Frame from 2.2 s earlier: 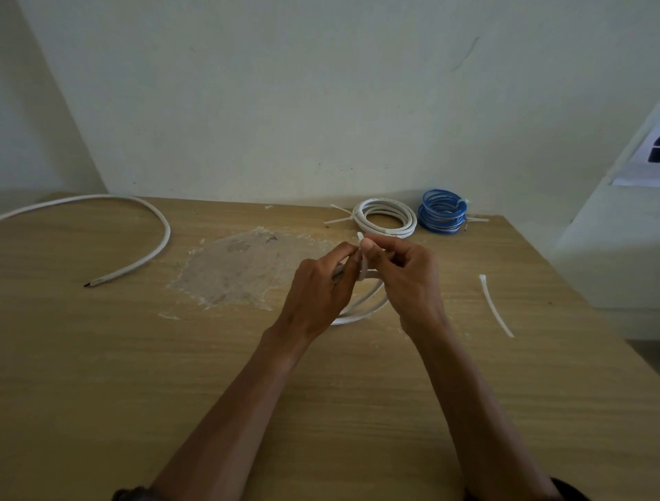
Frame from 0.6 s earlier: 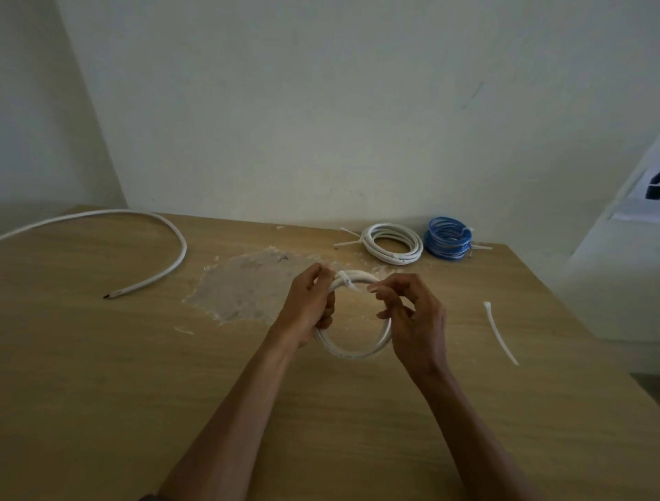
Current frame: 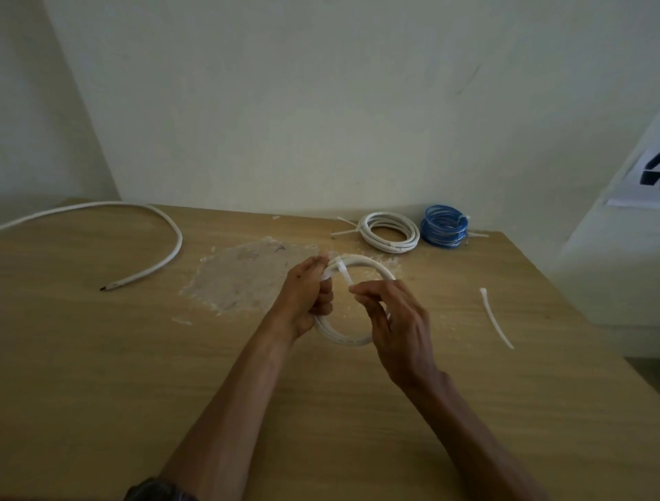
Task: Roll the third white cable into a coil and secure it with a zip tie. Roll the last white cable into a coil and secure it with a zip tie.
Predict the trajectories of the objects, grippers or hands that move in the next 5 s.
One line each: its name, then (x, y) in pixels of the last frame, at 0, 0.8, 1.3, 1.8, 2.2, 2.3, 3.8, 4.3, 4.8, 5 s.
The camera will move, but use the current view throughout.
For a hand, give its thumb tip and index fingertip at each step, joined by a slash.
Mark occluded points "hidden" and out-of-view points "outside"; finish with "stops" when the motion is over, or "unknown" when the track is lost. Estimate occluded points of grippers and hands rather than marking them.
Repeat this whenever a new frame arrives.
white cable coil: (355, 300) (378, 317) (370, 316) (364, 311) (362, 311) (361, 312) (421, 220) stops
long white cable with dark tip: (103, 204) (103, 204) (103, 204) (103, 204) (103, 204) (103, 204) (103, 204) (103, 204) (103, 204) outside
white zip tie: (344, 274) (386, 256) (379, 260) (357, 246) (357, 245) (357, 246) (394, 216) (394, 218) hidden hidden
left hand: (327, 254)/(333, 269) (371, 266)/(364, 301) (361, 259)/(364, 293) (350, 257)/(352, 297) (347, 255)/(356, 292) (346, 256)/(355, 294) (394, 289)/(386, 265) (372, 286)/(370, 275) (159, 278)/(132, 256) (181, 282)/(182, 279)
right hand: (362, 297)/(356, 291) (391, 236)/(383, 244) (380, 271)/(377, 265) (376, 270)/(379, 279) (371, 277)/(389, 279) (371, 276)/(388, 281) (440, 219)/(437, 226) (387, 267)/(387, 268) (268, 302)/(269, 289) (271, 302)/(273, 287)

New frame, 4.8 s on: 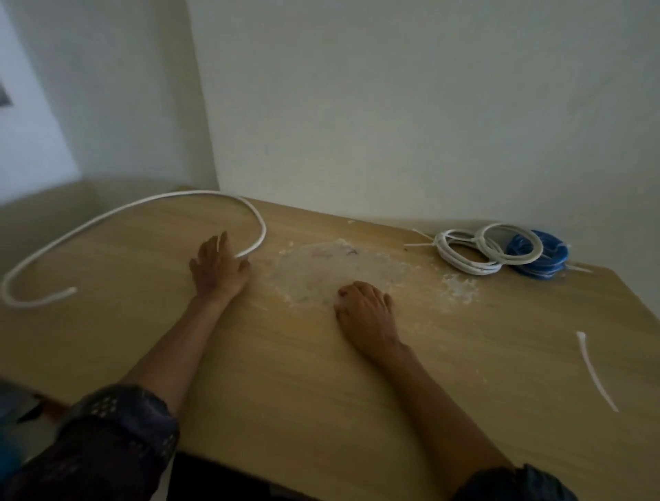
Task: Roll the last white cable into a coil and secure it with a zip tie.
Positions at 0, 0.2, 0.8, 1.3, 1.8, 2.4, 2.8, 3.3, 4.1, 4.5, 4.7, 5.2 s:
long white cable with dark tip: (134, 204) (134, 205) (330, 225) (318, 230) (346, 204) (342, 245) (346, 222) (336, 236) (320, 267) (328, 277) (327, 281) (360, 295)
left hand: (244, 264)/(226, 241) (262, 271)/(264, 268) (391, 286)/(390, 288) (377, 244)/(342, 270) (253, 200)/(260, 230) (330, 314)/(329, 297) (323, 259)/(316, 288) (274, 248)/(285, 280) (267, 260)/(276, 282) (270, 253)/(273, 275) (273, 253)/(270, 275) (315, 259)/(310, 289)
right hand: (338, 303)/(340, 291) (340, 303)/(344, 289) (441, 288)/(438, 265) (426, 262)/(434, 251) (391, 210)/(392, 230) (387, 194)/(382, 223) (402, 221)/(391, 245) (346, 235)/(342, 247) (301, 314)/(315, 300) (370, 313)/(383, 298) (387, 304)/(381, 294) (421, 212)/(421, 227)

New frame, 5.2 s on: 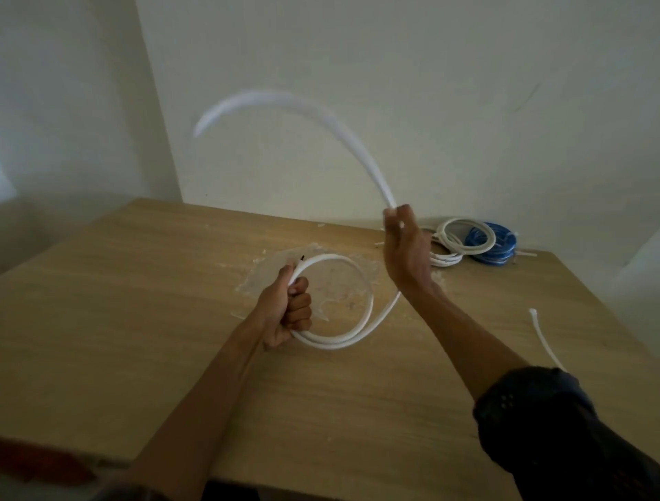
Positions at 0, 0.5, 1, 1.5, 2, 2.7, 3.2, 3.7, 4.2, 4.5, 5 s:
long white cable with dark tip: (340, 294) (320, 274) (345, 253) (330, 272) (304, 260) (308, 213) (321, 260) (347, 282) (350, 301) (350, 299) (359, 315)
left hand: (292, 264)/(290, 293) (251, 253)/(258, 283) (325, 282)/(325, 301) (293, 256)/(300, 291) (272, 228)/(289, 262) (264, 178)/(277, 210) (271, 247)/(281, 270) (311, 253)/(313, 284) (315, 246)/(319, 289) (316, 248)/(321, 292) (332, 264)/(339, 300)
right hand: (389, 212)/(389, 226) (384, 215)/(375, 231) (391, 210)/(380, 225) (398, 232)/(382, 241) (322, 211)/(315, 196) (357, 280)/(351, 270) (417, 292)/(413, 246) (386, 245)/(379, 247) (376, 286)/(362, 250) (380, 285)/(362, 249) (382, 285)/(353, 264)

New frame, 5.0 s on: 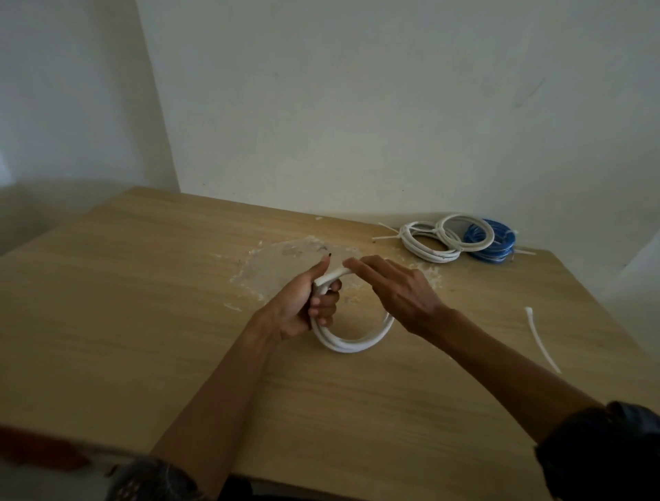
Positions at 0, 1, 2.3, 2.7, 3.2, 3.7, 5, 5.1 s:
long white cable with dark tip: (353, 309) (364, 285) (373, 295) (369, 301) (363, 293) (350, 292) (394, 308) (393, 307)
white zip tie: (539, 341) (539, 341) (539, 341) (539, 341) (539, 341) (539, 341) (413, 281) (404, 282)
left hand: (327, 257)/(333, 294) (329, 258)/(340, 283) (361, 233)/(366, 280) (403, 248)/(398, 271) (349, 246)/(360, 246) (336, 245)/(351, 250) (391, 254)/(380, 283) (396, 254)/(389, 270)
right hand: (377, 279)/(348, 257) (408, 271)/(397, 267) (400, 281)/(398, 282) (408, 248)/(389, 254) (383, 249)/(375, 252) (370, 252)/(362, 267) (404, 228)/(408, 227) (401, 235)/(403, 234)

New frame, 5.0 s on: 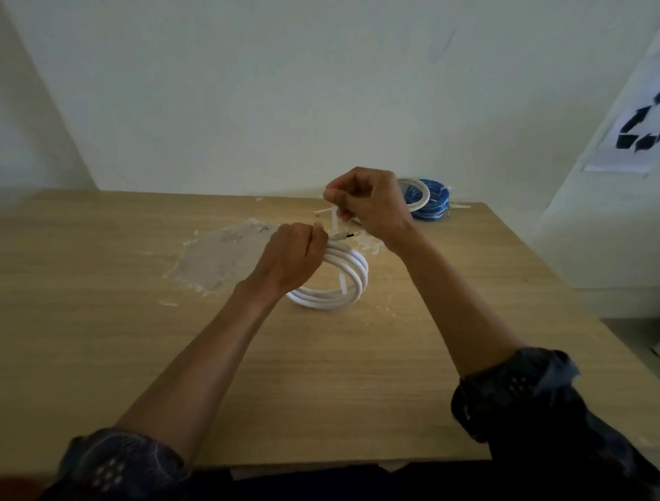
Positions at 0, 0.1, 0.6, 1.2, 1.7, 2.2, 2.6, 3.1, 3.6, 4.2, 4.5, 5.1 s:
long white cable with dark tip: (330, 276) (329, 276) (315, 269) (312, 279) (320, 278) (323, 277) (327, 279) (318, 277) (310, 274) (314, 278) stops
white zip tie: (338, 246) (329, 248) (301, 235) (301, 220) (310, 227) (317, 229) (323, 240) (310, 231) (308, 229) (304, 228) (309, 227) (314, 228)
left hand: (320, 223)/(313, 254) (324, 223)/(321, 240) (299, 218)/(297, 236) (302, 214)/(309, 232) (312, 216)/(314, 234) (316, 217)/(320, 231) (319, 227)/(326, 232) (306, 220)/(311, 233) (297, 220)/(307, 224) (299, 222)/(306, 237) (303, 222)/(309, 236) (306, 222)/(311, 230)
right hand: (329, 195)/(334, 194) (327, 202)/(330, 202) (325, 255)/(313, 241) (309, 224)/(308, 216) (314, 220)/(316, 221) (316, 225)/(340, 221) (327, 228)/(325, 220) (313, 252)/(321, 224) (315, 243)/(305, 239) (312, 243)/(305, 256) (321, 239)/(310, 255) (327, 231)/(321, 247)

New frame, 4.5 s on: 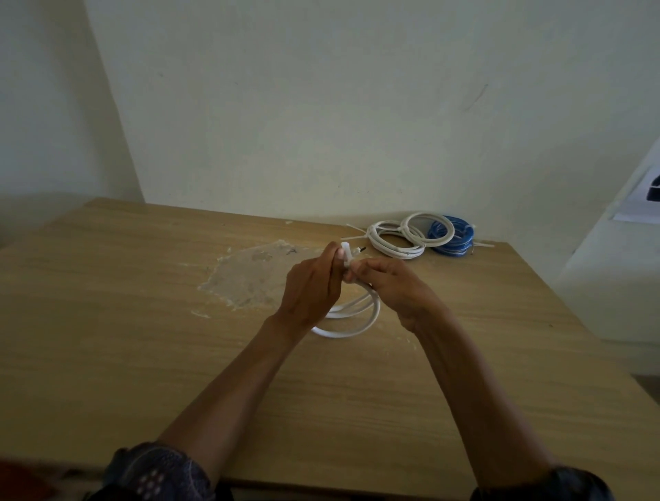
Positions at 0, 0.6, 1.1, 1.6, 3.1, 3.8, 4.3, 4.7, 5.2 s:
long white cable with dark tip: (344, 305) (346, 304) (345, 304) (342, 305) (358, 307) (345, 305) stops
white zip tie: (346, 256) (350, 257) (349, 259) (342, 255) (369, 262) (360, 254) (356, 252) (360, 250) (361, 260)
left hand: (336, 250)/(339, 263) (339, 250)/(342, 257) (337, 249)/(342, 255) (333, 251)/(336, 260) (357, 256)/(352, 278) (344, 252)/(341, 276) (341, 249)/(337, 278) (347, 246)/(346, 274) (346, 246)/(342, 271)
right hand: (351, 267)/(341, 281) (358, 260)/(353, 275) (362, 258)/(352, 268) (348, 257)/(337, 266) (370, 243)/(371, 248) (348, 294)/(361, 264) (348, 281)/(360, 271) (343, 282)/(371, 290) (362, 258)/(363, 257)

